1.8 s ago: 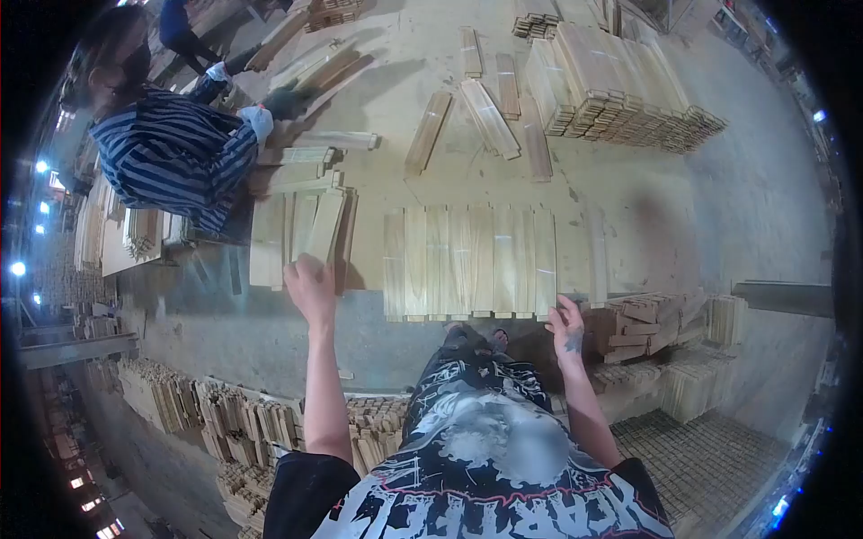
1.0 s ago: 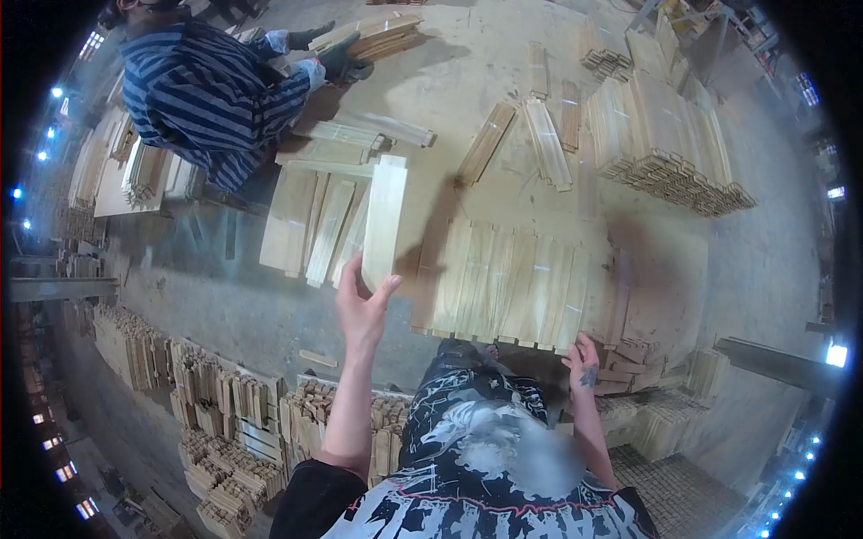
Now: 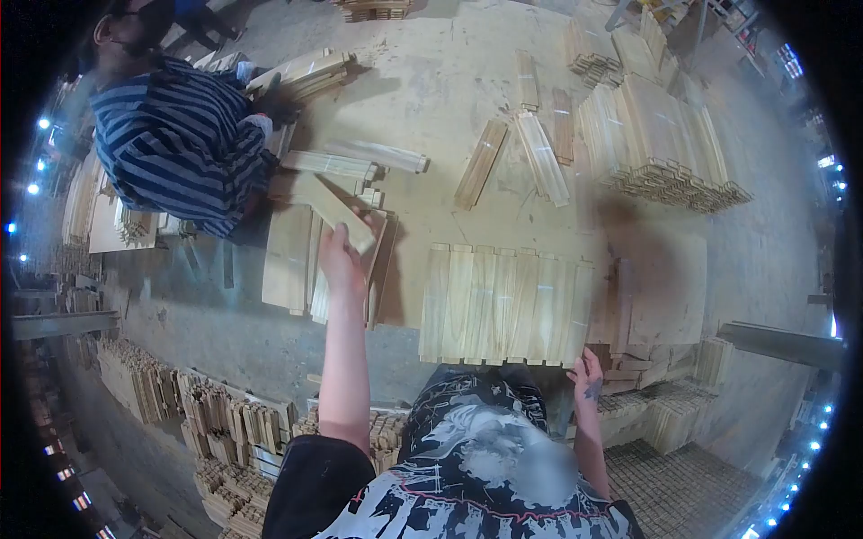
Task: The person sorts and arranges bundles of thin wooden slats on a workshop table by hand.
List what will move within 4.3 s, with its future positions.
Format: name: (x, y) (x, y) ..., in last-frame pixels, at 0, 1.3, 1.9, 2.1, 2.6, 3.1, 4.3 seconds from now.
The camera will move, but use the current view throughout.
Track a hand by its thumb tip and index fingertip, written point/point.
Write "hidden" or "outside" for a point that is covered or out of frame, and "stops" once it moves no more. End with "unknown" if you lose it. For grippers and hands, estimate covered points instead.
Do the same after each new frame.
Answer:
pale cream wooden slat: (337, 213) (329, 187) stops
light wooden slat with white mark: (480, 163) (509, 152) (494, 154) (461, 143) (488, 141) (526, 146) (526, 146)
yellowish wooden slat: hidden hidden hidden hidden hidden (615, 129) (529, 226)
left hand: (339, 224)/(346, 214) (505, 188)/(486, 155) (494, 190)/(477, 169) (470, 178)/(447, 163) (504, 173)/(478, 159) (620, 163)/(599, 142) (518, 304)/(525, 290)
right hand: (578, 358)/(582, 348) (617, 350)/(622, 339) (751, 403)/(755, 369) (747, 393)/(761, 351) (685, 311)/(684, 299) (669, 334)/(671, 319) (536, 285)/(529, 256)

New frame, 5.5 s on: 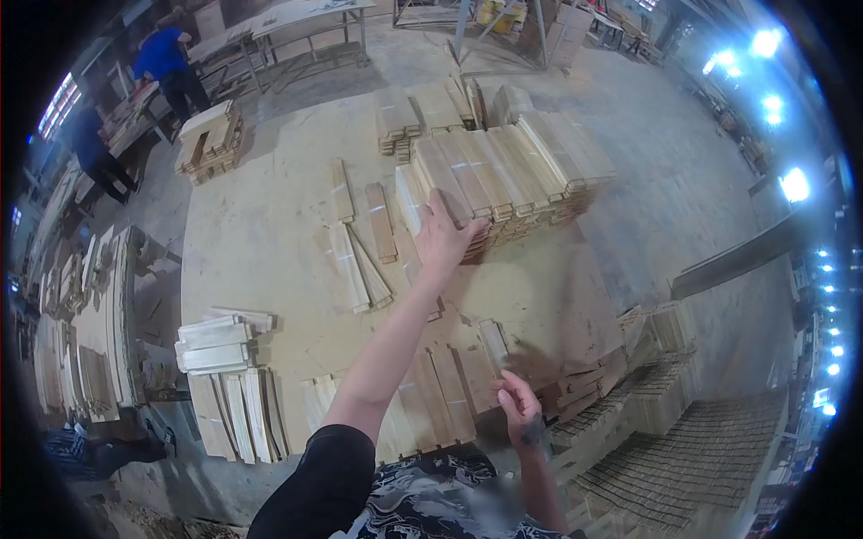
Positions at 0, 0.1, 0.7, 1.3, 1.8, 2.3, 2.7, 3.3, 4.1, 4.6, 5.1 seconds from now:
bundle of light wooden slats: (418, 402) (418, 402) (418, 402) (418, 402) (418, 402) (418, 402) (418, 402) (396, 399) (392, 393) (379, 389) (399, 398)
pinkish wooden slat with white mark: (441, 179) (438, 180) (378, 232) (382, 253) stops
pale greenish wooden slat: hidden hidden hidden (429, 189) (387, 206) (283, 428) (303, 427) (293, 418) stops
left hand: (477, 217)/(433, 190) (466, 213)/(430, 188) (378, 275)/(387, 260) (462, 223)/(432, 204) (384, 267)/(387, 254) (304, 476)/(284, 454) (318, 471)/(302, 449) (320, 460)/(326, 460) (362, 455)/(367, 451) (376, 449)/(379, 444) (395, 464)/(388, 458)
right hand: (504, 392)/(504, 373) (504, 388)/(505, 369) (469, 361)/(467, 341) (475, 375)/(475, 355) (478, 387)/(477, 369) (464, 430)/(470, 407) (465, 430)/(472, 405) (467, 424)/(473, 404) (426, 440)/(433, 429) (412, 442)/(418, 424) (418, 458)/(415, 433)

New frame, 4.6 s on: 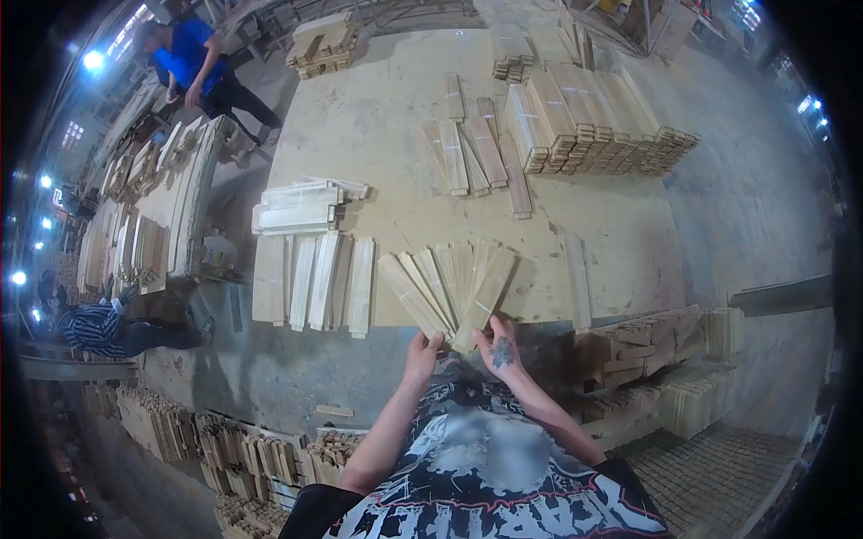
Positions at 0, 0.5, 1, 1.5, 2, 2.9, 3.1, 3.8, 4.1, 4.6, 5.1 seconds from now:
bundle of light wooden slats: (449, 290) (466, 303) (470, 290) (465, 298) (458, 314) (224, 303) (198, 295) (174, 242) (208, 216) (253, 189) (277, 115)
left hand: (439, 332)/(442, 330) (453, 352)/(446, 347) (480, 352)/(441, 310) (476, 361)/(434, 320) (454, 384)/(412, 336) (192, 374)/(156, 345) (147, 359)/(166, 332) (124, 267)/(147, 255) (152, 247)/(162, 213) (200, 201)/(226, 162) (234, 118)/(262, 112)
right hand: (477, 333)/(486, 317) (479, 350)/(482, 323) (497, 344)/(489, 334) (483, 335)/(464, 335) (457, 348)/(443, 340) (172, 340)/(180, 307) (140, 340)/(147, 292) (116, 277)/(133, 237) (166, 226)/(184, 213) (213, 170)/(242, 170) (238, 93)/(275, 100)

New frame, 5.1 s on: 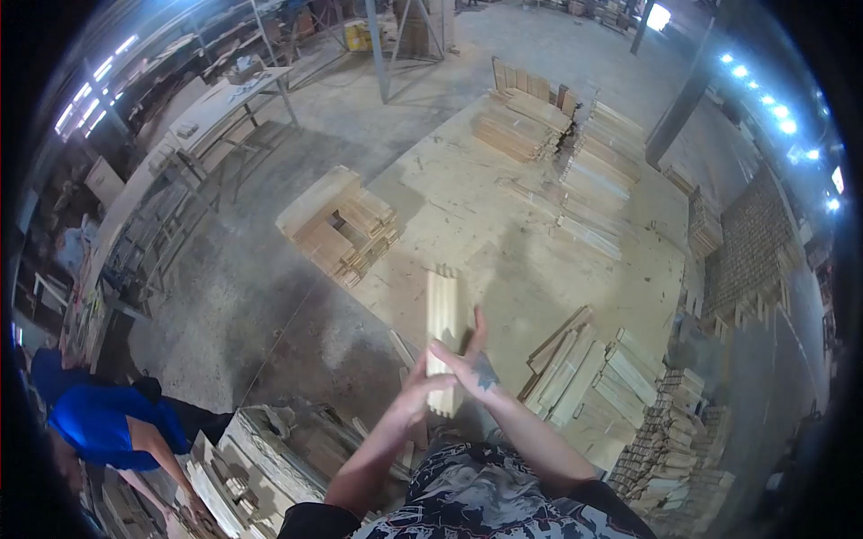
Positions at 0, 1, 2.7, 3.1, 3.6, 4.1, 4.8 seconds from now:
bundle of light wooden slats: (444, 337) (353, 220) (391, 216) (391, 216) (391, 216) hidden hidden
whitish wooden slat: (628, 381) (628, 381) (628, 381) (628, 381) (628, 381) (628, 381) (638, 330)
brown wooden slat: (630, 370) (630, 370) (630, 370) (630, 370) (630, 370) (630, 370) (638, 341)
left hand: (453, 380)/(443, 346) (352, 253)/(342, 206) unknown
right hand: (429, 347)/(479, 312) (579, 383)/(596, 367) unknown

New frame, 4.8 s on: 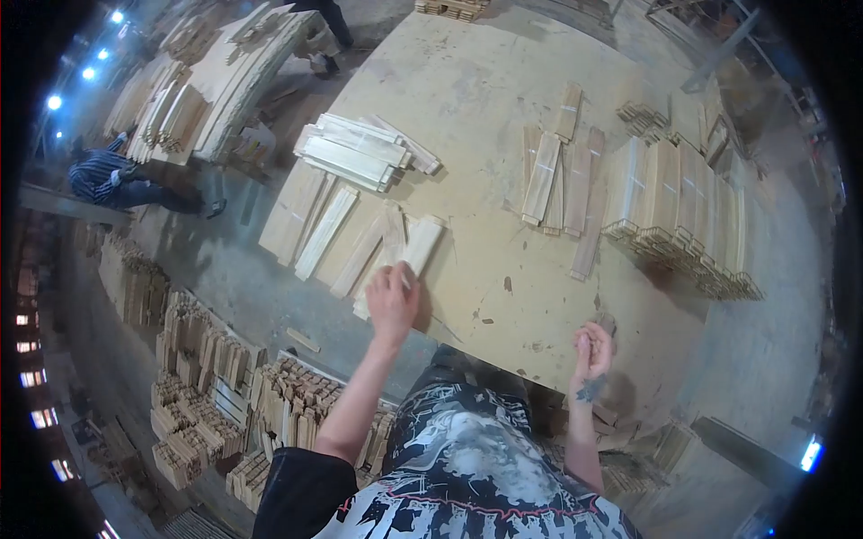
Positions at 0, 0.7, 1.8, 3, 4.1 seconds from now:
pale greenish wooden slat: (369, 290) (369, 290) (416, 264) (515, 325) (515, 325)
whitish wooden slat: (418, 252) (491, 289) (495, 292) (506, 296) (548, 335)
brown wooden slat: (394, 236) (449, 265) (531, 328) stops
pinkish tan wooden slat: (357, 256) (357, 256) (398, 256) (436, 292) (436, 292)
whitish wooden slat: (325, 233) (325, 233) (325, 233) (419, 285) (471, 305)
tan wooden slat: (307, 220) (307, 220) (307, 220) (405, 268) (454, 291)
pale brown wooden slat with white mark: (290, 212) (290, 212) (290, 212) (393, 259) (442, 270)
greyish wooden slat with white mark: (591, 363) (591, 363) (591, 363) (591, 363) (575, 341)
left hand: (416, 285)/(403, 265) (457, 298)/(440, 258) (408, 289)/(391, 260) (399, 284)/(384, 257) (433, 290)/(438, 269)
right hand: (583, 336)/(585, 325) (477, 323)/(515, 289) (487, 329)/(520, 294) (491, 329)/(522, 299) (558, 363)/(584, 349)

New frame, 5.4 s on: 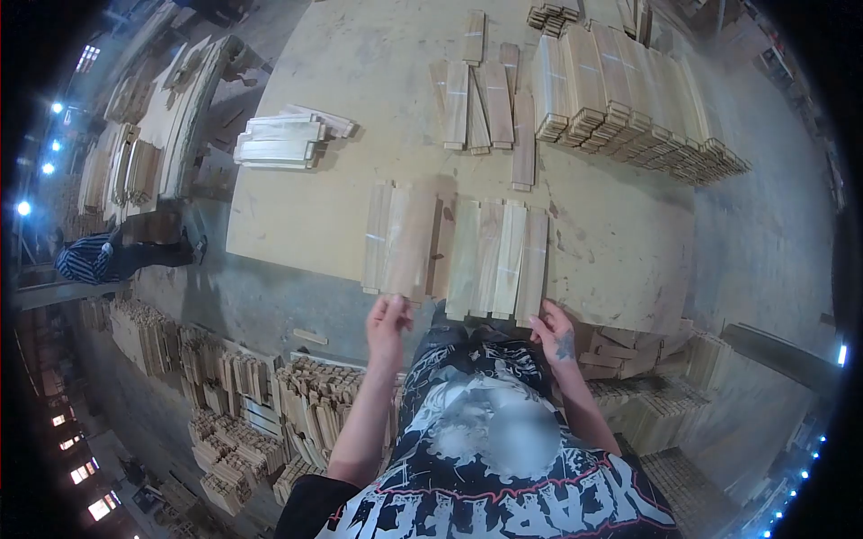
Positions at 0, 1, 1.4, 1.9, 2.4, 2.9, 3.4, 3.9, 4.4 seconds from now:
light wooden slat with white mark: (456, 104) (456, 104) (456, 104) (456, 104) (456, 104) (456, 104) (456, 104) (454, 91) (372, 184)
pale greenish wooden slat: (462, 259) (462, 259) (462, 259) (462, 259) (462, 259) (479, 256) (481, 254) (474, 245) (474, 245)
whitish wooden slat: (510, 259) (510, 259) (510, 259) (510, 259) (510, 259) (513, 249) (510, 244) (491, 233) (491, 233)
brown wooden slat: (488, 256) (488, 256) (488, 256) (485, 251) (312, 227) (328, 228) (351, 223) hidden hidden
pinkish tan wooden slat: (421, 243) (400, 238) (400, 238) (400, 238) (400, 238) (400, 238) (400, 238) hidden hidden
tan wooden slat: (398, 241) (378, 231) (378, 231) (378, 231) (378, 231) (378, 231) (378, 231) (378, 231) hidden
pale brown wooden slat with white mark: (376, 239) (327, 219) (340, 223) (340, 223) (340, 223) (340, 223) (365, 219) hidden hidden
left hand: (395, 296)/(403, 305) (330, 254)/(319, 235) (361, 253)/(355, 241) (476, 276)/(467, 266) (306, 256)/(301, 242) (328, 241)/(319, 225) (362, 210)/(352, 194) (454, 122)/(435, 107) (362, 213)/(359, 205)
right hand: (532, 319)/(539, 306) (400, 311)/(398, 283) (466, 295)/(466, 289) (482, 327)/(469, 321) (504, 289)/(508, 274) (463, 284)/(470, 253) (481, 282)/(510, 245) (501, 254)/(525, 230) (469, 158)/(476, 140)

